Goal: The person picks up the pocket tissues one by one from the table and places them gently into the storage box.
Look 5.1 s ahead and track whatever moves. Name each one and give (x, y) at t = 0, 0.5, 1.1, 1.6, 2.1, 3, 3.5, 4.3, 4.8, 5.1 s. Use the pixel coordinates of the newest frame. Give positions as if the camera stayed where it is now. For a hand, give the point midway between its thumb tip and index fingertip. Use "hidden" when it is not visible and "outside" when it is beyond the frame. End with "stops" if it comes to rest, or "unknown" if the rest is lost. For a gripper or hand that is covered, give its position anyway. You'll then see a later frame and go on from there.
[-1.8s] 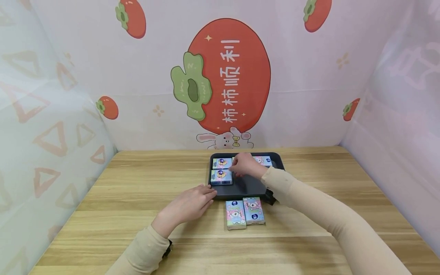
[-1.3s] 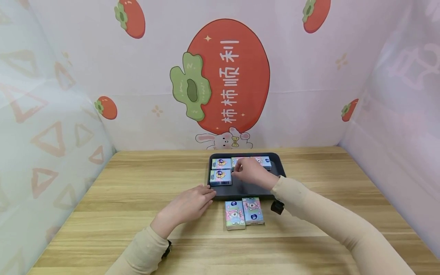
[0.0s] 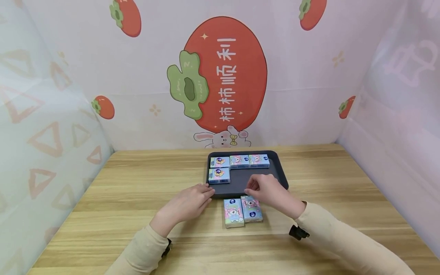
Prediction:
blue and pink pocket tissue pack: (252, 209) (252, 209) (252, 209) (252, 209) (251, 209) (251, 209) (250, 208) (254, 207) (256, 203) (256, 198)
right hand: (244, 193) (249, 202) (254, 212) (252, 214) (252, 214) (255, 215) (254, 212) (257, 209) (258, 200) (258, 194)

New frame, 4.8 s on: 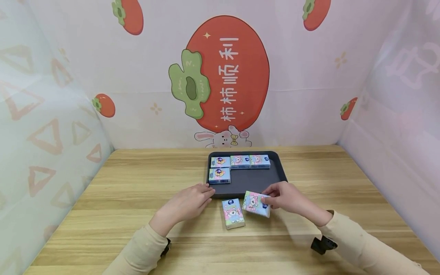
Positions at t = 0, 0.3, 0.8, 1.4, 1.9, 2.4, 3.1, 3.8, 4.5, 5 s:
blue and pink pocket tissue pack: (256, 204) (256, 198) (254, 191) (253, 183) (252, 178) (249, 175) (244, 173) stops
right hand: (259, 200) (259, 195) (256, 186) (255, 178) (254, 172) (250, 169) (246, 166) stops

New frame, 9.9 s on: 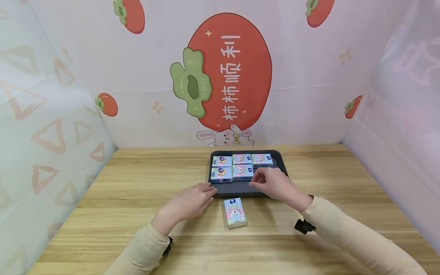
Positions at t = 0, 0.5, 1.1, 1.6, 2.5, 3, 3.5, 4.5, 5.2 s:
blue and pink pocket tissue pack: (235, 212) (235, 212) (235, 212) (235, 212) (236, 216) (237, 216) (239, 217) (241, 216) (247, 212)
right hand: (249, 186) (244, 196) (239, 204) (235, 207) (233, 213) (233, 213) (236, 215) (239, 209) (246, 206)

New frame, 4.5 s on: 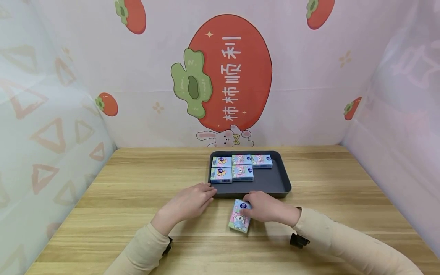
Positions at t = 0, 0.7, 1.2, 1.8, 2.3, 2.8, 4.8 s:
blue and pink pocket tissue pack: (241, 216) (246, 212) (249, 210) (252, 203) (257, 196) (261, 187) (266, 170)
right hand: (239, 210) (246, 206) (250, 204) (256, 199) (260, 191) (265, 183) (271, 168)

